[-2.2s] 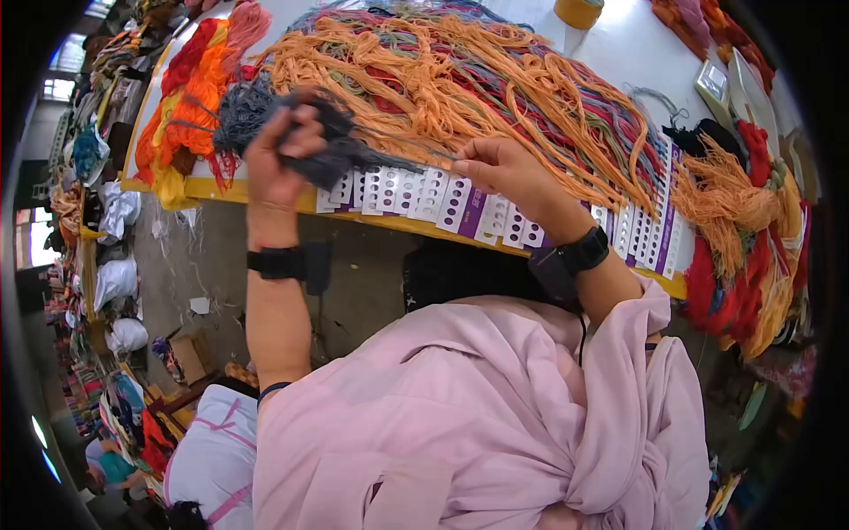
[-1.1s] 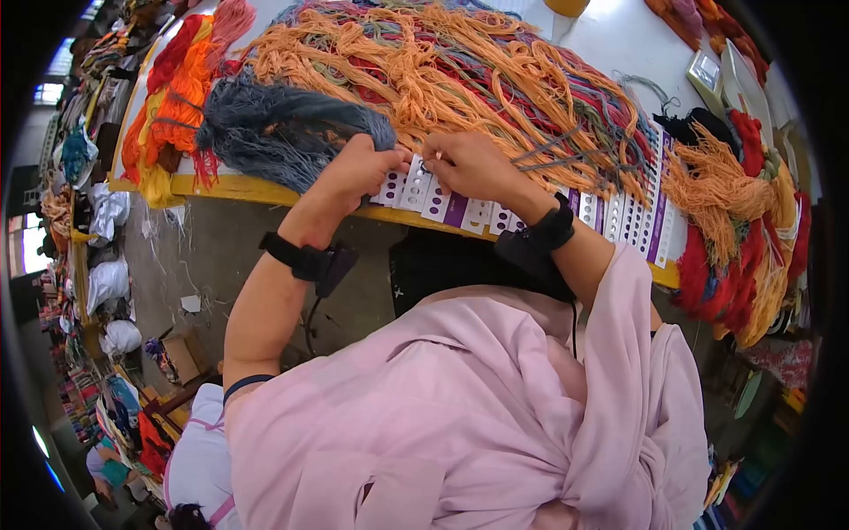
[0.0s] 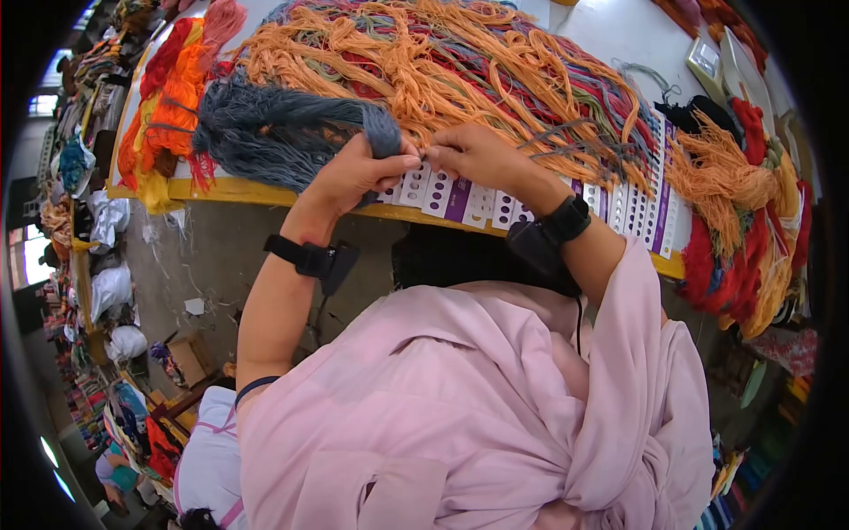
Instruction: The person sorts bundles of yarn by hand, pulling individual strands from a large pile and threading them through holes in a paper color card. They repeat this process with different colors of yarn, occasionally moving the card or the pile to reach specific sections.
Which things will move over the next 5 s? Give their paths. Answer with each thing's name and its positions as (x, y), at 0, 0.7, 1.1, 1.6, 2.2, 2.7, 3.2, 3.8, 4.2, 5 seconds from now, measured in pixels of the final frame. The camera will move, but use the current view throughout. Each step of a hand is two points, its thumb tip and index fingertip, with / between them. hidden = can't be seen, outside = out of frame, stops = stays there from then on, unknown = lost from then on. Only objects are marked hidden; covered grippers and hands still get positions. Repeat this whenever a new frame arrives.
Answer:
blue-gray yarn bundle: (285, 130) (286, 129) (286, 130) (286, 132) (286, 133) (286, 132) (285, 131) (259, 132) (264, 123) (299, 134)
blue-gray yarn strand: hidden hidden hidden (409, 130) (409, 139) (413, 143) (418, 142) (420, 96) (643, 172) (585, 151)
left hand: (415, 154)/(410, 158) (382, 104)/(410, 109) (379, 115)/(410, 113) (400, 138)/(405, 115) (409, 141)/(408, 118) (408, 142)/(408, 118) (407, 142)/(407, 116) (173, 125)/(181, 117) (238, 76)/(241, 77) (431, 162)/(430, 163)
right hand: (432, 158)/(437, 168) (443, 148)/(447, 158) (400, 141)/(400, 146) (425, 138)/(417, 147) (425, 144)/(420, 156) (425, 145)/(422, 157) (429, 141)/(424, 153) (659, 100)/(663, 110) (693, 130)/(694, 112) (457, 159)/(459, 159)

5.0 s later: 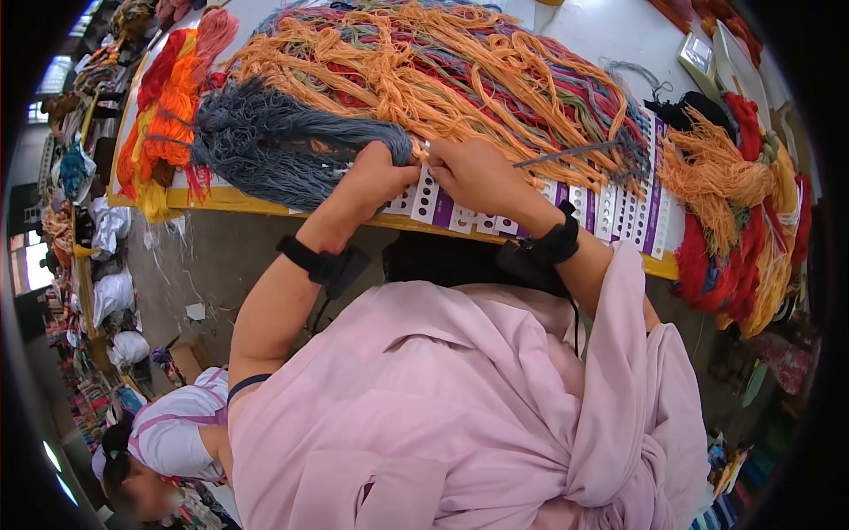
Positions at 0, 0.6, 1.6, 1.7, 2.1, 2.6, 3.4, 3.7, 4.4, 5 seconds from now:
blue-gray yarn bundle: (285, 146) (275, 139) (249, 135) (251, 139) (250, 128) (256, 130) (251, 127) stops
left hand: (414, 170)/(414, 171) (396, 153)/(400, 159) (368, 124)/(371, 134) (374, 129)/(373, 139) (376, 121)/(357, 120) (377, 134)/(381, 146) (370, 130)/(377, 137) stops
right hand: (439, 166)/(442, 166) (435, 182)/(442, 181) (145, 5)/outside (183, 2)/outside unknown

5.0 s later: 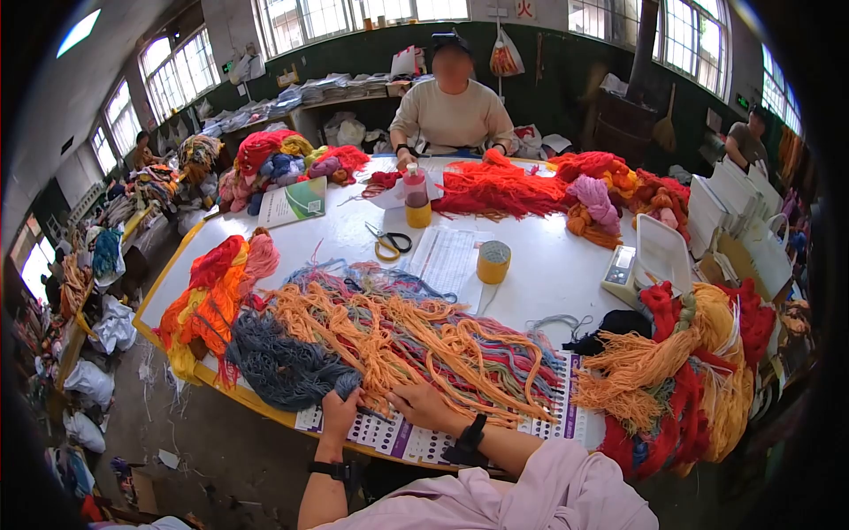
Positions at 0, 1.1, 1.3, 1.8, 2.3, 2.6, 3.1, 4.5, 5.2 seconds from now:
right hand: (391, 398)/(401, 401) (391, 399)/(401, 401) (391, 398)/(401, 401) (390, 399)/(400, 402) (390, 398)/(399, 401) (390, 398)/(400, 402) (390, 397)/(397, 399) (659, 321)/(678, 259) (704, 316)/(717, 282)

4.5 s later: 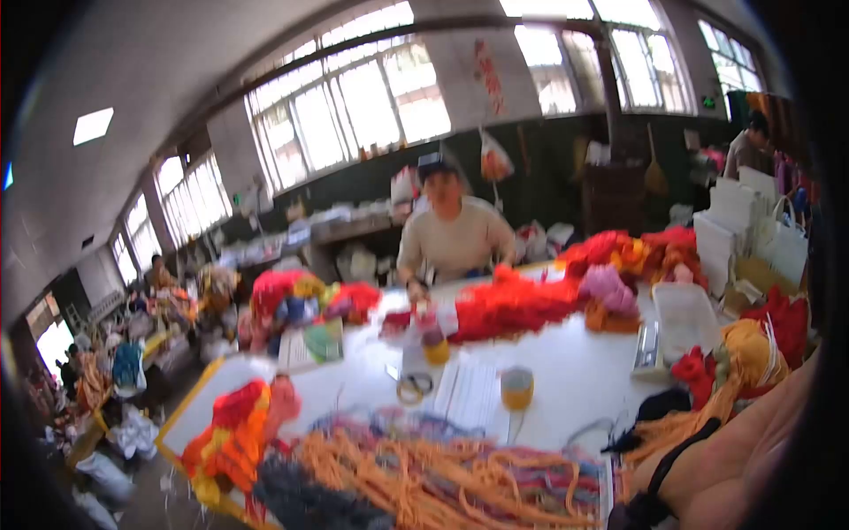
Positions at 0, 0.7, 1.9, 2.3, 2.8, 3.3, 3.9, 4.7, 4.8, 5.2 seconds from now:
blue-gray yarn bundle: (316, 501) (314, 507) (339, 505) (339, 506) (339, 505) (340, 506) stops
left hand: (392, 529)/(390, 527) (388, 529)/outside (431, 499)/(440, 507) (432, 501)/(441, 509) (434, 500)/(442, 508) (434, 501)/(443, 509) (415, 499)/(436, 495) (421, 524)/(431, 517) stops
right hand: (643, 500)/(663, 445) (695, 480)/(708, 452) (464, 528)/(465, 529) (463, 528)/outside (463, 528)/(463, 529) (465, 528)/(465, 529) (456, 518)/(455, 519) (441, 527)/outside (438, 527)/(436, 529) outside

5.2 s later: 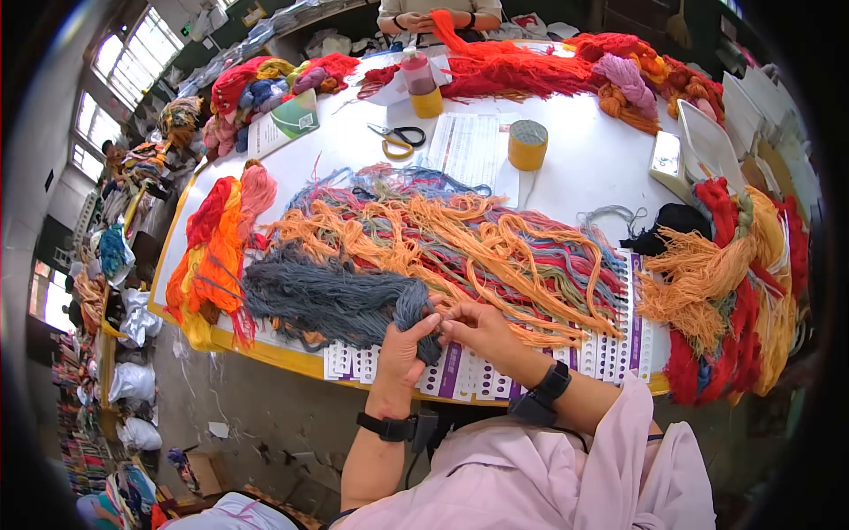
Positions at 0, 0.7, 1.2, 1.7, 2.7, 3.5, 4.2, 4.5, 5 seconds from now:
blue-gray yarn bundle: (334, 299) (337, 300) (336, 301) (337, 302) (323, 303) (315, 301) (316, 302) (316, 300) (289, 289)
left hand: (434, 315)/(435, 299) (431, 321)/(435, 301) (433, 320)/(434, 300) (433, 324)/(434, 300) (431, 322)/(435, 302) (430, 321)/(434, 311) (432, 320)/(437, 316) (429, 318)/(436, 316) (241, 222)/(255, 217)
right hand: (445, 322)/(443, 324) (454, 320)/(453, 323) (447, 326)/(447, 330) (449, 326)/(449, 328) (450, 328)/(450, 332) (447, 336)/(450, 340) (448, 338)/(451, 342) (448, 341)/(449, 342) (468, 313)/(459, 315)

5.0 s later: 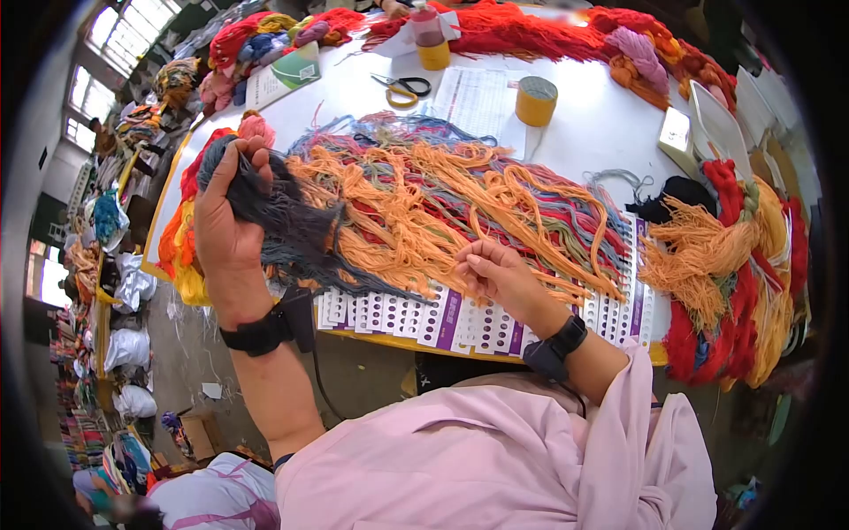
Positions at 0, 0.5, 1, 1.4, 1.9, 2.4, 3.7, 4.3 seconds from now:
blue-gray yarn bundle: (285, 223) (341, 244) (337, 246) (337, 247) (334, 248) stops
left hand: (238, 152)/(253, 147) (425, 251)/(436, 250) (428, 262)/(439, 260) (432, 269)/(438, 257) (428, 267)/(434, 255) (420, 262)/(434, 253) (436, 275)/(436, 256) (435, 277)/(435, 258)
right hand: (471, 258)/(462, 261) (477, 272)/(470, 268) (451, 274)/(453, 280) (456, 273)/(455, 281) (449, 275)/(445, 277) (442, 277)/(442, 278) (445, 282)/(444, 284) (446, 283)/(445, 285)

